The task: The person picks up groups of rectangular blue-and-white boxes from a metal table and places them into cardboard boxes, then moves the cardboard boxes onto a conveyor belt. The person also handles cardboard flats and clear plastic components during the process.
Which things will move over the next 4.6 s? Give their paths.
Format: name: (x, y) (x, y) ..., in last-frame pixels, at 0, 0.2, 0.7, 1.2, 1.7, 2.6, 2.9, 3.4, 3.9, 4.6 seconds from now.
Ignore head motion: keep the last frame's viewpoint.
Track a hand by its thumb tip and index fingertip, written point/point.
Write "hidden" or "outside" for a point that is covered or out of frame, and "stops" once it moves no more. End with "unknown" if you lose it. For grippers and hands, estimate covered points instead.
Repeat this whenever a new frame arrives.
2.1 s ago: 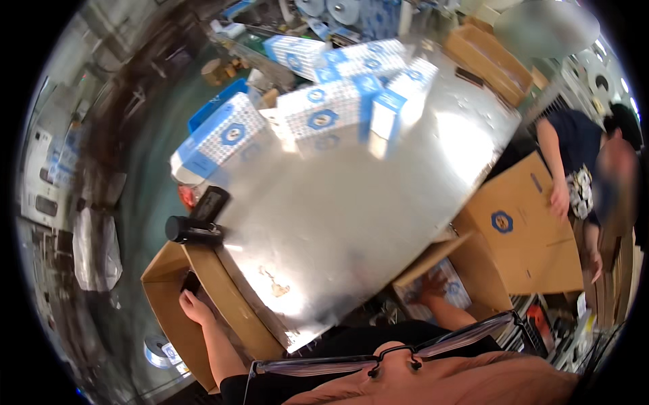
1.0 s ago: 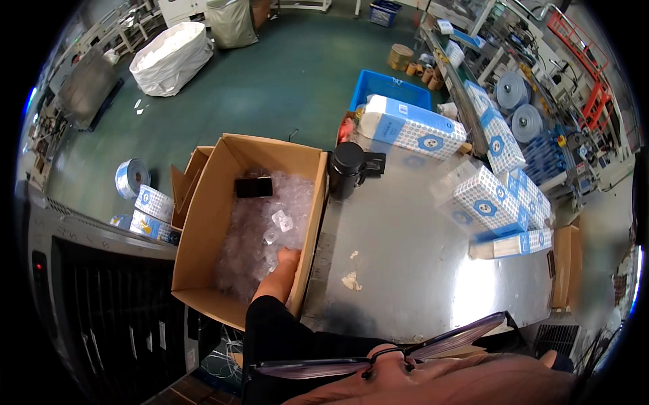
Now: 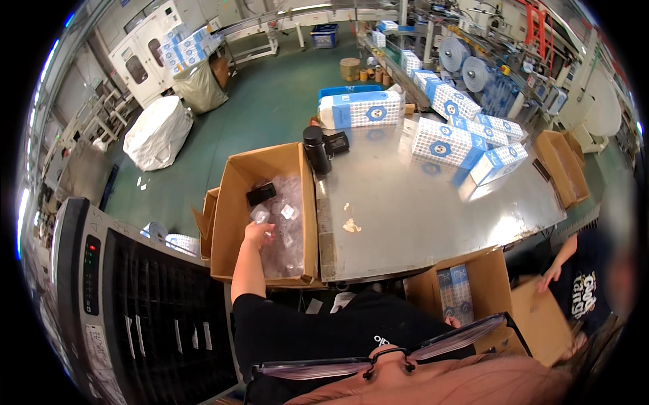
handful of clear plastic parts: (261, 215) (290, 190) (473, 282) hidden hidden hidden hidden hidden hidden hidden
blue-and-white tissue pack: (446, 144) (446, 144) (446, 144) (446, 162) (461, 190) (449, 243) (434, 242) (458, 218) (495, 312) (475, 298)
blue-and-white tissue pack: (477, 131) (477, 131) (477, 131) (477, 131) (484, 161) (463, 200) (419, 217) (437, 195) (472, 324) (457, 306)
blue-and-white tissue pack: (451, 101) (451, 101) (451, 101) (451, 101) (451, 101) (455, 163) (407, 180) (415, 174) (485, 335) (454, 318)
left hand: (272, 227)/(268, 226) (302, 207)/(296, 201) (455, 298)/(468, 269) (441, 154)/(426, 139) (480, 157)/(470, 136) (444, 195)/(450, 174) (402, 190)/(400, 189) (401, 184)/(406, 176) (429, 295)/(429, 291) (434, 298)/(471, 277)
right hand: (444, 318)/(443, 318) (444, 317)/(442, 316) (438, 319)/(439, 316) (436, 325)/(441, 324) (458, 314)/(462, 313) (462, 229)/(463, 233) (438, 230)/(445, 231) (451, 227)/(474, 206) (502, 331)/(520, 307) (442, 329)/(475, 300)

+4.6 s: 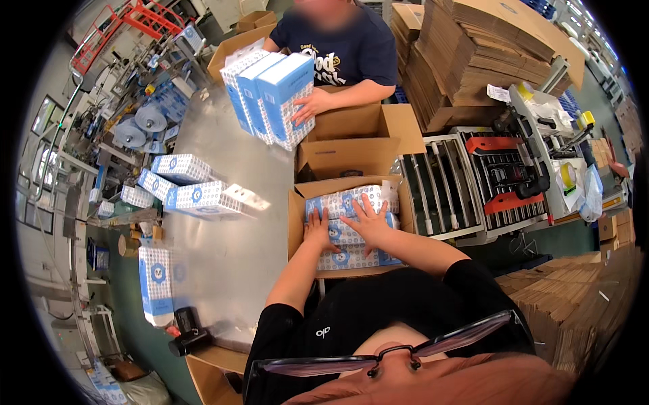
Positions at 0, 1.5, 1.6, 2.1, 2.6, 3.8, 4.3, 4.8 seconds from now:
cardboard shipping box with blue logo: (350, 228) (346, 221) (351, 224) (463, 167) (511, 155) (567, 388) hidden hidden
left hand: (337, 252)/(322, 207) (329, 243)/(304, 222) (329, 245)/(312, 229) (425, 206)/(413, 188) (471, 175)/(464, 158) (404, 226)/(408, 210) (289, 214)/(272, 207) (291, 215)/(278, 211)
right hand: (370, 252)/(345, 214) (366, 230)/(367, 213) (370, 246)/(369, 223) (444, 188)/(450, 168) (486, 164)/(495, 152) unknown

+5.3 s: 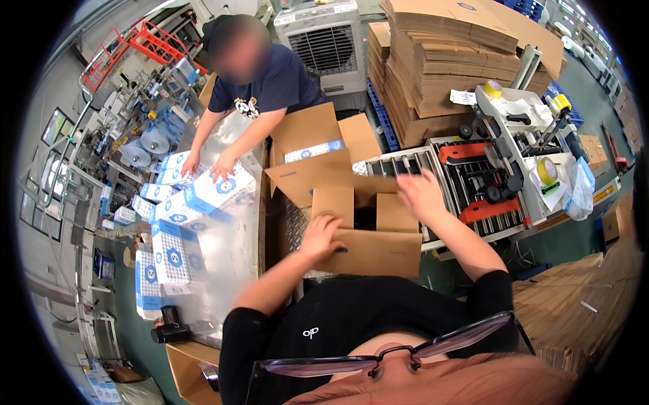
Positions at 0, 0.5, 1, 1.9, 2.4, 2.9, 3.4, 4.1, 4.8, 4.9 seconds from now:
cardboard shipping box with blue logo: (367, 225) (320, 219) (337, 213) (297, 231) stops
blue-and-white tissue pack: (182, 208) (182, 208) (182, 208) (182, 208) (179, 233) (180, 231) (202, 272) (220, 168) (315, 213) (315, 213)
blue-and-white tissue pack: (170, 253) (170, 253) (170, 253) (163, 258) (183, 238) (185, 238) (208, 286) (220, 206) (310, 243) (310, 243)
blue-and-white tissue pack: hidden hidden (147, 208) (147, 208) (149, 213) (169, 236) (203, 308) (213, 248) (256, 253) (262, 254)
left hand: (341, 246)/(340, 225) (263, 209)/(270, 208) (270, 231)/(277, 231) (183, 259)/(163, 249) (176, 226)/(158, 215) (189, 259)/(176, 247) (196, 304)/(205, 301) (238, 286)/(235, 253) (291, 259)/(288, 245) (300, 258)/(300, 251)
right hand: (399, 201)/(399, 187) (383, 230)/(395, 221) (354, 261)/(338, 249) (224, 230)/(209, 216) (212, 245)/(205, 222) (204, 247)/(204, 223) (218, 277)/(226, 272) (273, 212)/(254, 180) (327, 237)/(312, 212) (327, 236)/(312, 211)

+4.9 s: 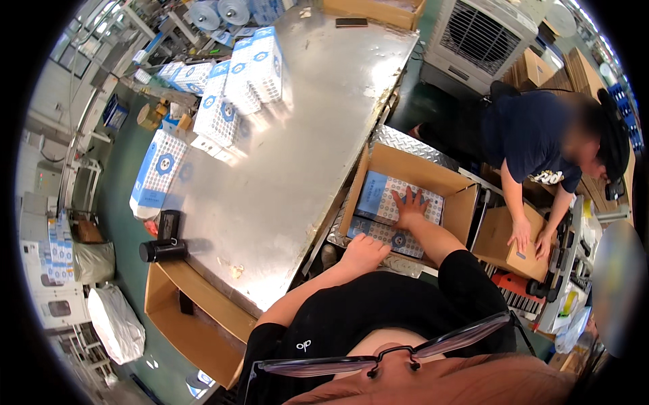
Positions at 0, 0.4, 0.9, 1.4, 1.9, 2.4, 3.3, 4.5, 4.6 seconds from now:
black smartphone: (186, 303) (186, 303) (186, 303) (184, 302) (220, 290) (202, 296) (264, 280) (257, 285) (258, 285)
open carton of clear plastic parts: (196, 322) (196, 322) (196, 322) (196, 322) (196, 322) (196, 322) (199, 315) (196, 348) (196, 347)
blue-and-white tissue pack: (401, 200) (397, 205) (370, 207) hidden hidden hidden hidden hidden hidden
blue-and-white tissue pack: (359, 251) (378, 260) (378, 260) hidden hidden hidden hidden hidden hidden
left hand: (378, 257)/(383, 250) (362, 270)/(361, 269) (270, 326)/(253, 323) (197, 312)/(190, 310) (217, 291)/(213, 292) (192, 299)/(193, 292) (149, 301)/(145, 299) (167, 355)/(166, 352) (166, 356)/(164, 353)
right hand: (396, 228)/(395, 193) (390, 212)/(393, 198) (380, 204)/(386, 191) (276, 314)/(269, 307) (260, 314)/(259, 308) (202, 300)/(199, 289) (264, 279)/(262, 271) (257, 284)/(256, 274) (257, 283)/(255, 274)

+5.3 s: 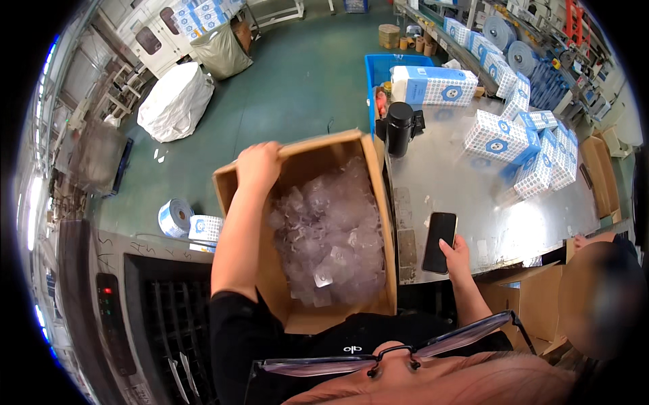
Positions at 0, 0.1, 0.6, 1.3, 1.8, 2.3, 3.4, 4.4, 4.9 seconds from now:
black smartphone: (439, 242) (439, 241) (438, 238) (417, 216) (418, 185) stops
open carton of clear plastic parts: (314, 233) (319, 223) (317, 237) (327, 197) (326, 198) (331, 202) (324, 187) stops
handful of clear plastic parts: hidden hidden hidden hidden hidden hidden (348, 227) (301, 230) (484, 249)
left hand: (279, 159)/(278, 154) (292, 146)/(285, 142) (287, 160)/(283, 155) (307, 126)/(301, 112) (348, 223)/(338, 204) (280, 228)/(264, 206) (360, 247)/(360, 235) (317, 217)/(318, 217) (493, 242)/(494, 234)
right hand: (442, 243)/(443, 237) (440, 239)/(441, 233) (440, 237)/(442, 233) (417, 216)/(421, 212) (415, 186)/(427, 179) (395, 228)/(400, 209) (441, 278)/(450, 265) (479, 376)/(484, 373) (491, 373)/(494, 371)

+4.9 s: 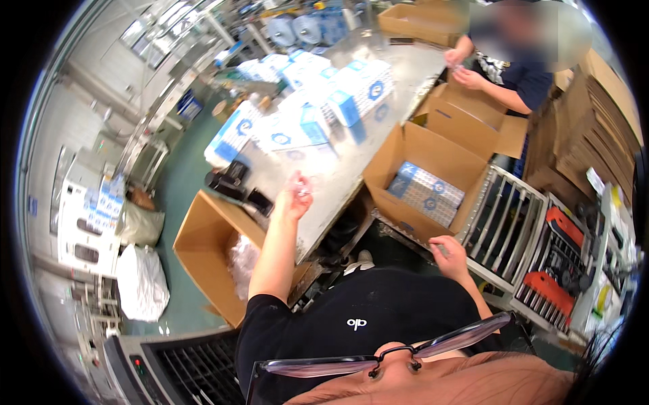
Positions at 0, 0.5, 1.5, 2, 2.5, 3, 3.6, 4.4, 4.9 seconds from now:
handful of clear plastic parts: (300, 188) (421, 170) hidden hidden hidden hidden hidden hidden hidden
blue-and-white tissue pack: (289, 132) (289, 132) (289, 132) (292, 134) (301, 170) (324, 169) (349, 96) (426, 191) (435, 182)
blue-and-white tissue pack: (304, 101) (304, 101) (304, 101) (328, 90) (278, 137) (293, 171) (308, 110) (415, 212) hidden
blue-and-white tissue pack: hidden (304, 69) (304, 69) (304, 69) (304, 69) (323, 119) (358, 58) (436, 158) hidden
left hand: (298, 179)/(298, 174) (409, 160)/(411, 154) (269, 151)/(262, 144) (315, 121)/(315, 96) (273, 175)/(270, 153) (291, 174)/(298, 171) (331, 154)/(335, 143) (387, 179)/(385, 162) (409, 190)/(411, 160)
right hand: (434, 247)/(434, 242) (452, 261)/(455, 257) (345, 131)/(349, 128) (316, 149)/(311, 128) (314, 135)/(296, 127) (348, 136)/(364, 123) (390, 130)/(386, 106) (446, 206)/(445, 180) (455, 167)/(463, 152)

